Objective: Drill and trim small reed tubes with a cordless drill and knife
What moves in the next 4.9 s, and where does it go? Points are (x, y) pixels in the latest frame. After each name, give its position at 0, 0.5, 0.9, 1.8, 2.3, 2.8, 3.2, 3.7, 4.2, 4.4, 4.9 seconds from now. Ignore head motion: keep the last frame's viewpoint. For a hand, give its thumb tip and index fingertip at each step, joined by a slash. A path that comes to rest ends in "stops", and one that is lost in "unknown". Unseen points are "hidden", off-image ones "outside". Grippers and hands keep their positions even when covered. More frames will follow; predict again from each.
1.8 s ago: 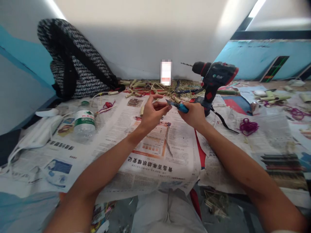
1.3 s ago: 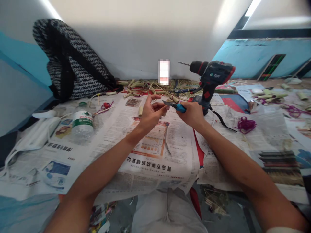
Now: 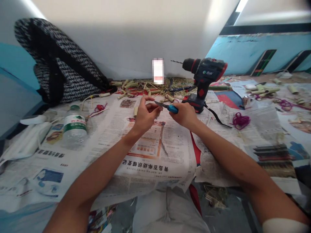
blue-handled knife: (170, 107) (169, 109) (171, 106) (172, 102) (172, 98) (174, 104) (173, 106) (170, 106) (170, 103) (170, 102) (166, 97)
left hand: (165, 108)/(153, 101) (164, 107)/(151, 104) (164, 104)/(150, 104) (164, 100)/(152, 101) (164, 101)/(153, 99) (158, 100)/(142, 101) (163, 104)/(146, 101) (164, 106)/(150, 101) (162, 106)/(148, 103) (162, 104)/(147, 102) (160, 98)/(144, 98)
right hand: (172, 112)/(172, 113) (171, 113)/(172, 114) (174, 108)/(175, 109) (179, 102)/(180, 104) (184, 96)/(182, 96) (176, 107)/(178, 108) (175, 109)/(176, 110) (175, 110)/(175, 110) (178, 103)/(178, 105) (177, 102)/(178, 103) (177, 98)/(175, 98)

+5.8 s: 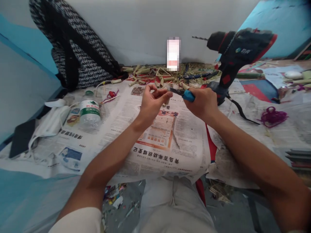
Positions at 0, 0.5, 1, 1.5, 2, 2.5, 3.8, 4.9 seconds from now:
blue-handled knife: (185, 95) (184, 95) (190, 90) (181, 100) (180, 99) (178, 102) (179, 101) (186, 90)
short reed tube: (169, 95) (169, 95) (170, 94) (167, 96) (162, 91) (169, 99) (169, 99) (175, 97)
left hand: (175, 91)/(156, 89) (175, 92)/(156, 91) (174, 93)/(158, 92) (170, 91)/(155, 91) (166, 88)/(153, 89) (175, 95)/(159, 95) (172, 94)/(162, 95) (180, 89)/(174, 89)
right hand: (187, 97)/(187, 98) (185, 99)/(184, 100) (193, 92)/(193, 94) (183, 104)/(185, 106) (178, 105)/(185, 110) (182, 108)/(181, 109) (185, 103)/(184, 106) (198, 89)/(197, 90)

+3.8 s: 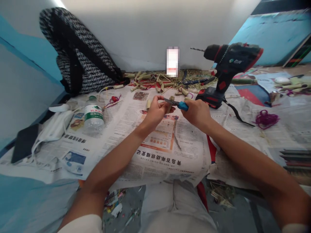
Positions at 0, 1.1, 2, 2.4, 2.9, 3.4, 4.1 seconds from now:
blue-handled knife: (179, 105) (186, 95) (183, 102) (182, 102) (181, 102) (181, 103) (178, 103)
short reed tube: (171, 104) (176, 101) (168, 97) (168, 98) (170, 98) (170, 99) (169, 102)
left hand: (174, 99)/(163, 100) (181, 94)/(175, 94) (171, 98)/(157, 95) (172, 99)/(158, 95) (175, 102)/(159, 95) (176, 102)/(160, 95) (176, 104)/(161, 98)
right hand: (185, 107)/(184, 110) (197, 94)/(196, 95) (184, 106)/(185, 107) (184, 107)/(185, 108) (184, 107)/(185, 108) (182, 108)/(183, 110) (184, 106)/(183, 107)

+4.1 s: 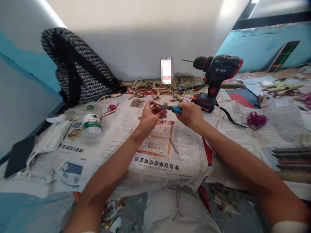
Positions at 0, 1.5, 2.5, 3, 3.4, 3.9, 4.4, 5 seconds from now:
blue-handled knife: (173, 109) (177, 106) (178, 107) (192, 96) (177, 105) (175, 106) (177, 104) (177, 99)
left hand: (170, 110)/(156, 105) (168, 105)/(153, 103) (172, 109)/(157, 107) (169, 105)/(154, 104) (172, 106)/(157, 104) (169, 102)/(155, 104) (171, 104)/(157, 106) (169, 101)/(163, 102)
right hand: (179, 111)/(178, 112) (180, 109)/(180, 112) (185, 109)/(183, 109) (193, 101)/(193, 103) (184, 107)/(182, 107) (180, 110)/(179, 112) (187, 105)/(185, 106) (188, 99)/(186, 99)

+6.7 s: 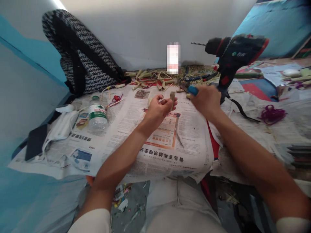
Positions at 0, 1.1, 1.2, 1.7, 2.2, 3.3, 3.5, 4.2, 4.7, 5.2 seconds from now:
blue-handled knife: (190, 89) (181, 99) (181, 99) (183, 99) (183, 99) (182, 102) (182, 101) (184, 96) (225, 70) (183, 101)
short reed tube: (173, 98) (170, 98) (170, 99) (169, 101) (170, 98) (173, 102) (173, 102) (173, 99) (178, 109) (171, 102)
left hand: (177, 99)/(162, 99) (174, 97)/(159, 98) (174, 97)/(159, 97) (173, 98)/(159, 97) (173, 98)/(159, 97) (177, 102)/(162, 98) (178, 103)/(162, 99) (178, 99)/(161, 98) (182, 108)/(167, 103) (177, 102)/(160, 99)
right hand: (199, 94)/(198, 94) (185, 104)/(185, 105) (185, 104)/(185, 105) (185, 106)/(186, 106) (186, 106)/(186, 107) (185, 107)/(185, 108) (188, 105)/(187, 105) (190, 100)/(190, 100) (216, 82)/(218, 84) (188, 104)/(189, 105)

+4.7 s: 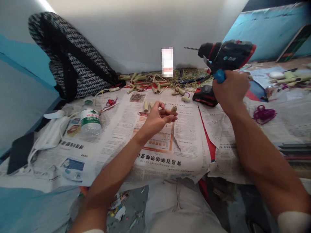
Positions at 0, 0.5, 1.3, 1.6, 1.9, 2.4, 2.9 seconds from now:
blue-handled knife: (217, 74) (179, 104) (183, 102) (181, 104) (185, 111) (181, 109) (180, 109)
short reed tube: (173, 112) (167, 105) (167, 103) (166, 106) (168, 110) (158, 99) (164, 100)
left hand: (177, 112)/(162, 106) (172, 106)/(155, 102) (170, 104)/(157, 101) (171, 104)/(159, 99) (170, 109)/(158, 107) (161, 101)/(151, 101) (167, 101)/(155, 101)
right hand: (209, 85)/(212, 87) (183, 107)/(184, 108) (183, 108)/(185, 110) (182, 108)/(184, 110) (184, 111)/(185, 112) (182, 111)/(185, 113) (181, 113)/(183, 114)

